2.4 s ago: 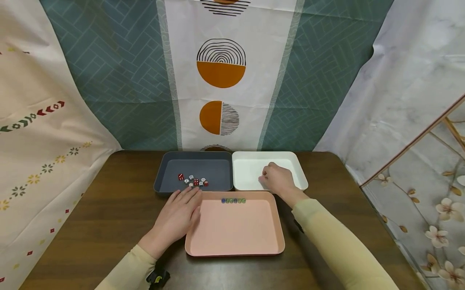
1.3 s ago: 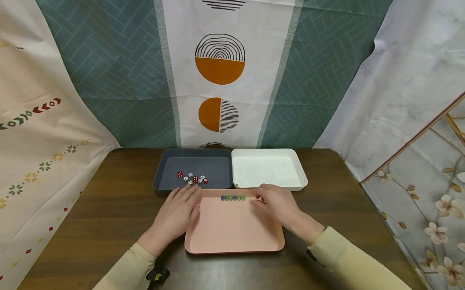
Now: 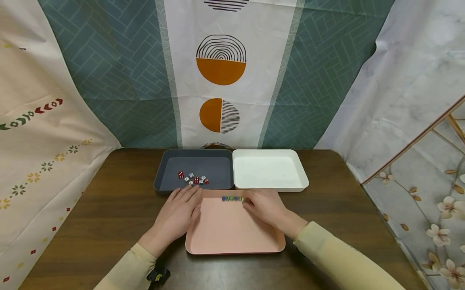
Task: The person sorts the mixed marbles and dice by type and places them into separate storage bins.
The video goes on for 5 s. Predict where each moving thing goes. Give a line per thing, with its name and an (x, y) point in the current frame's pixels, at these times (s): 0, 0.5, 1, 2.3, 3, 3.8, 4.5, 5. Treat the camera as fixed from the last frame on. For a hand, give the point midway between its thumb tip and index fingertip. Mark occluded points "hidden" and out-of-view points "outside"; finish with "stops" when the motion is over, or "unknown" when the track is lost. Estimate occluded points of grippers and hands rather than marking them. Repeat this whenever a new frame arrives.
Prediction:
yellow-green glass marble: (244, 199) (247, 199) (253, 187) (258, 172) (258, 173) (237, 182) stops
right hand: (243, 204) (245, 200) (251, 190) (254, 173) (255, 174) (255, 183) (246, 202) (241, 202)

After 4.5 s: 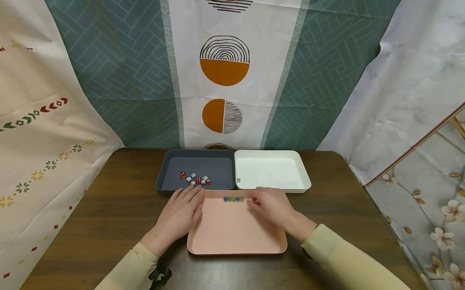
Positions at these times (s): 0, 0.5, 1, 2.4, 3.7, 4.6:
yellow-green glass marble: (242, 199) (242, 199) (242, 200) (244, 200) (256, 176) (252, 174)
right hand: (248, 202) (243, 203) (240, 201) (241, 201) (253, 177) (249, 174)

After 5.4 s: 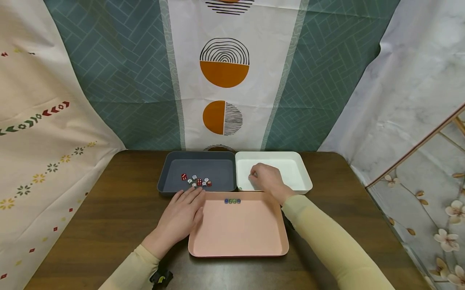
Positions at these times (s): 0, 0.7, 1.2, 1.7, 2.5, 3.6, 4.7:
yellow-green glass marble: (251, 176) (239, 178) stops
blue glass marble: (238, 201) (238, 201) (238, 201) (238, 201) (238, 201) (242, 203) (253, 183)
right hand: (249, 177) (250, 181) (250, 191) (244, 203) (237, 203) (242, 206) (250, 186)

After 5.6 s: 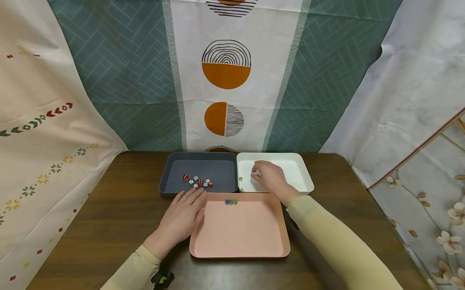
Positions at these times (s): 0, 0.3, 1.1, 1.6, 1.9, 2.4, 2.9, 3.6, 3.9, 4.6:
blue glass marble: (254, 175) (251, 173) (252, 173) (244, 177) stops
right hand: (250, 175) (248, 174) (249, 175) (250, 178) (249, 185) (244, 198) (238, 206) (232, 205) stops

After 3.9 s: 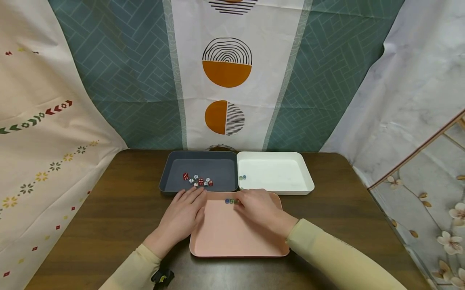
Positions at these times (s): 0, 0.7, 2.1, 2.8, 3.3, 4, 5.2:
green glass marble: (235, 201) (236, 202) (258, 174) (254, 175) (253, 174) (248, 176) (248, 176)
right hand: (232, 204) (233, 205) (256, 175) (251, 175) (249, 174) (252, 180) (234, 203)

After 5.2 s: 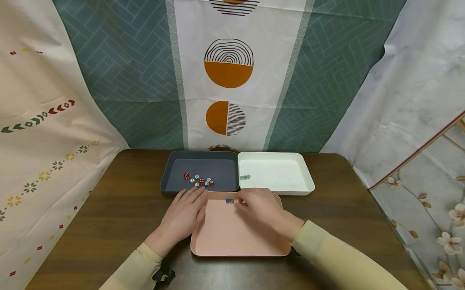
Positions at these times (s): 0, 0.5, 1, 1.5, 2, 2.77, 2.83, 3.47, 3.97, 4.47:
green glass marble: (232, 201) (232, 201) (232, 201) (232, 201) (234, 203) (249, 184) (250, 182) (259, 175) stops
right hand: (235, 203) (232, 204) (230, 202) (229, 203) (230, 203) (246, 186) (248, 184) (256, 177) stops

